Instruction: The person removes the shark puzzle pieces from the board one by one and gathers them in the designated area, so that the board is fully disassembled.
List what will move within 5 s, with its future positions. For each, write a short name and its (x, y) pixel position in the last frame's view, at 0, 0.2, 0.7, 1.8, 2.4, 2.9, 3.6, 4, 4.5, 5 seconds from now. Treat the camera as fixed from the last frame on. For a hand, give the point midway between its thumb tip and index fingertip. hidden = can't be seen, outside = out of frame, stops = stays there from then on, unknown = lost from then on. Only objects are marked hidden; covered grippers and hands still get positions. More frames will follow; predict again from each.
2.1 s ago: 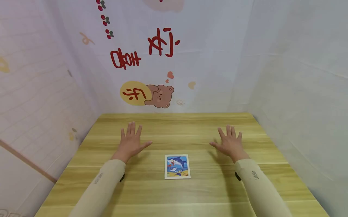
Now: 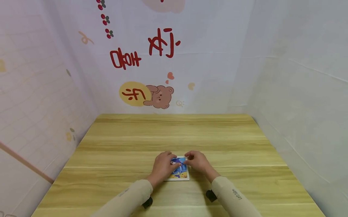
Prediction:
light blue corner puzzle piece with dark fin: (183, 160) (183, 160) (183, 160) (183, 160) (183, 160) (185, 158) (215, 156) (224, 156) stops
right hand: (184, 161) (184, 162) (184, 164) (184, 162) (183, 162) (186, 160) (216, 157) (226, 158) (228, 159) (228, 159)

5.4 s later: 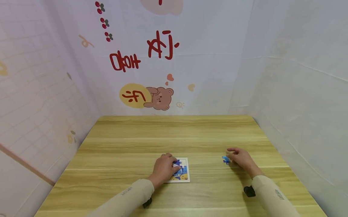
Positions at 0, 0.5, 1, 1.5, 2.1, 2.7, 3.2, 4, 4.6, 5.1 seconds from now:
dark blue shark-back puzzle piece: (178, 162) (178, 162) (178, 162) (178, 162) (176, 162) (174, 161) (174, 161) (193, 158) (208, 159) (213, 156)
left hand: (179, 166) (172, 166) (171, 166) (172, 166) (172, 167) (172, 167) (172, 167) (172, 167) (171, 168) (173, 166)
right hand: (228, 154) (202, 154) (182, 162) (181, 165) (180, 165) (177, 163) (175, 163) (196, 160) (211, 161) (215, 160)

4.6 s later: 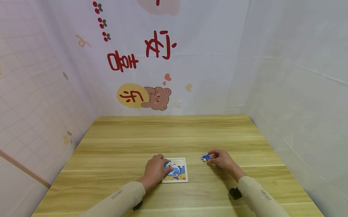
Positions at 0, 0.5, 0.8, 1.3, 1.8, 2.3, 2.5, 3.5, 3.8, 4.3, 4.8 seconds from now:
right hand: (209, 159) (214, 158) (214, 160) (214, 160) (207, 154) (181, 160) (174, 164) (171, 165) (171, 165) (171, 163) (170, 160)

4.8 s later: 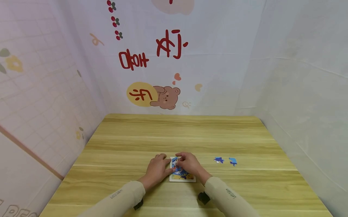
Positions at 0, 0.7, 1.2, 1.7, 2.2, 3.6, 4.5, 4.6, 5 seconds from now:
blue and white shark-snout corner puzzle piece: (175, 161) (185, 158) (197, 157) (202, 160) stops
left hand: (173, 166) (172, 167) (173, 167) (173, 167) (172, 167) (182, 172) stops
right hand: (176, 161) (187, 159) (200, 158) (204, 161) (205, 162) (190, 172) stops

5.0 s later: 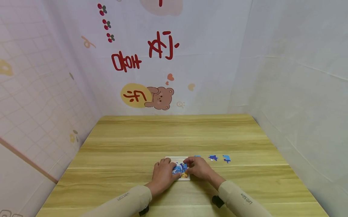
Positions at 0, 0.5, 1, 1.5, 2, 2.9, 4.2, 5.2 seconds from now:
blue edge puzzle piece with white stripe: (184, 167) (186, 166) (201, 169) (223, 169) (229, 170) stops
left hand: (179, 172) (178, 172) (179, 172) (179, 172) (179, 172) (179, 172) (170, 171) (173, 171)
right hand: (184, 170) (186, 168) (203, 171) (225, 170) (232, 171) (231, 171) (196, 163) (178, 170)

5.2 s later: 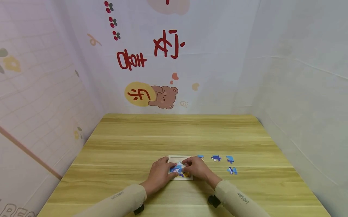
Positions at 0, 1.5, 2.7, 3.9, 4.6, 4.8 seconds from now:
light blue and white shark-belly puzzle piece: (179, 167) (180, 166) (212, 167) (218, 168) hidden hidden
left hand: (177, 171) (177, 171) (177, 172) (177, 172) (173, 170) (170, 168)
right hand: (181, 169) (182, 168) (216, 168) (219, 169) (199, 163) (190, 164)

